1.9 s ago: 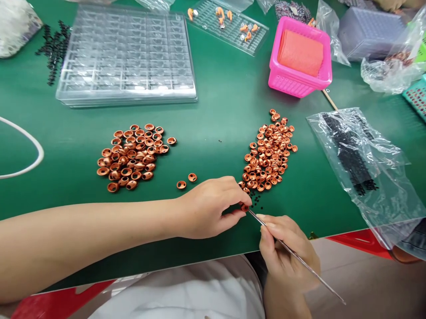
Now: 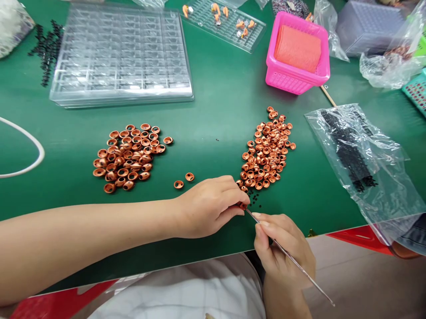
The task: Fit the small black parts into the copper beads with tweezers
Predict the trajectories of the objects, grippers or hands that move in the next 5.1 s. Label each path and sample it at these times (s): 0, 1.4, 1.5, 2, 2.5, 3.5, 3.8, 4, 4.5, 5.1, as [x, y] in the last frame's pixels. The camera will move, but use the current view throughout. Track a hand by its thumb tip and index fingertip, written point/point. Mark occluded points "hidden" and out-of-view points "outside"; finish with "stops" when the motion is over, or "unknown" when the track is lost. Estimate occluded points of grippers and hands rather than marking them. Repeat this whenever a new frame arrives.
metal tweezers: [290, 257] [292, 253] [292, 253] [292, 254] [313, 248] [317, 251] [313, 249] [311, 247] [310, 250] [313, 230]
copper bead: [242, 206] [242, 210] [242, 210] [242, 209] [246, 210] [232, 198] hidden hidden hidden hidden
left hand: [243, 207]/[247, 210] [241, 208]/[246, 214] [241, 208]/[246, 213] [243, 209]/[246, 212] [247, 212]/[252, 215] [231, 201]/[234, 204] [206, 181]/[211, 182] [229, 190]/[232, 185] [232, 184]/[235, 187] [223, 185]/[229, 185]
right hand: [259, 227]/[262, 227] [261, 229]/[262, 226] [260, 229]/[261, 226] [259, 228]/[261, 225] [280, 228]/[289, 230] [284, 231]/[293, 232] [280, 229]/[291, 229] [278, 228]/[289, 229] [278, 229]/[287, 230] [282, 218]/[284, 215]

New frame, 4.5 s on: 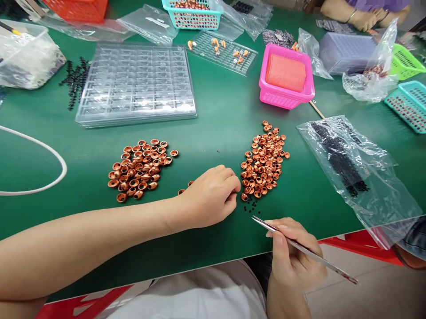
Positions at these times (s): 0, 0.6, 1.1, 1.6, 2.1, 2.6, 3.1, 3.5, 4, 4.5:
metal tweezers: [305, 250] [307, 232] [295, 223] [294, 222] [296, 223] [295, 223] [294, 223] [295, 224] [294, 226] [294, 228]
left hand: [232, 192]/[235, 194] [224, 193]/[230, 193] [230, 213]/[238, 218] [232, 223]/[246, 218] [232, 223]/[247, 217] [231, 223]/[247, 218] [230, 223]/[245, 219] [232, 216]/[233, 218] [232, 216]/[237, 220] [231, 214]/[236, 215]
right hand: [276, 233]/[283, 232] [279, 223]/[281, 219] [271, 217]/[271, 214] [270, 215]/[270, 214] [272, 218]/[272, 216] [270, 216]/[270, 215] [271, 217]/[270, 216] [271, 218]/[273, 215] [269, 220]/[270, 219] [269, 222]/[270, 221]

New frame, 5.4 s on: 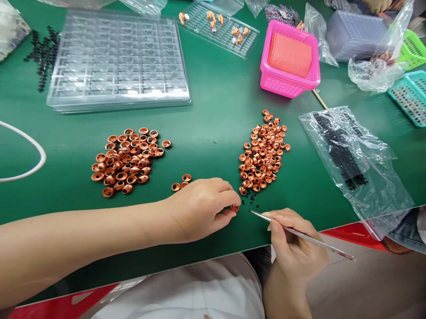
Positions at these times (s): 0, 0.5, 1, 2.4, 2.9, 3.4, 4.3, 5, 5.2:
metal tweezers: [302, 235] [301, 247] [297, 250] [295, 253] [292, 258] [292, 258] [293, 255] stops
copper bead: [234, 208] [245, 211] stops
left hand: [231, 209]/[236, 211] [242, 214]/[249, 214] stops
right hand: [272, 222]/[278, 221] [269, 228]/[276, 228] [263, 228]/[267, 227] [262, 229]/[265, 228] [260, 230]/[261, 230] [260, 230]/[261, 231] [261, 229]/[262, 230] stops

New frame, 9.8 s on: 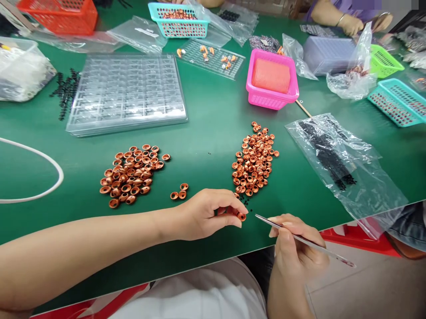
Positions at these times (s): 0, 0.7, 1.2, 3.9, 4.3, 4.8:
metal tweezers: [305, 240] [300, 238] [297, 236] [287, 188] stops
left hand: [242, 221]/[246, 219] [199, 191]/[205, 188] [196, 209]/[205, 196] [203, 188]/[208, 174] [198, 185]/[203, 173] [198, 191]/[204, 178]
right hand: [281, 228]/[286, 228] [273, 227]/[276, 222] [272, 227]/[271, 218] [341, 177]/[346, 171] [343, 175]/[348, 168] [342, 175]/[348, 168]

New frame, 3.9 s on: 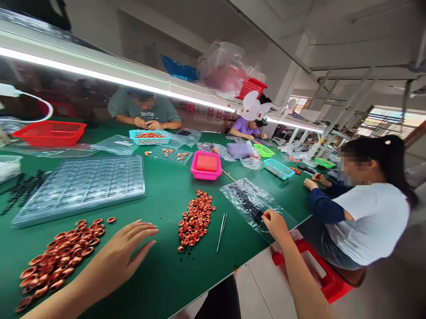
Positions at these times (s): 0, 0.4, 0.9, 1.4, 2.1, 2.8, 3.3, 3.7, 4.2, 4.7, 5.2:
strip of small black parts: hidden hidden hidden [261, 215] [271, 224] [159, 241] [120, 295] [153, 264] [147, 267] [143, 272] [145, 271]
left hand: [151, 245]/[157, 233] [147, 245]/[152, 235] [146, 250]/[153, 238] [149, 253]/[158, 240] [150, 253]/[160, 243] [144, 249]/[158, 257] [140, 262]/[157, 258] [152, 261]/[159, 255] [150, 257]/[157, 257] [150, 257]/[149, 261] [149, 244]/[149, 250]
right hand: [260, 215]/[262, 210] [260, 213]/[262, 208] [260, 214]/[262, 208] [264, 216]/[265, 214] [284, 235]/[283, 234] [176, 262]/[174, 250] [167, 265]/[154, 253] [164, 254]/[166, 257] [157, 252]/[159, 259] [161, 252]/[157, 258] [162, 254]/[158, 260]

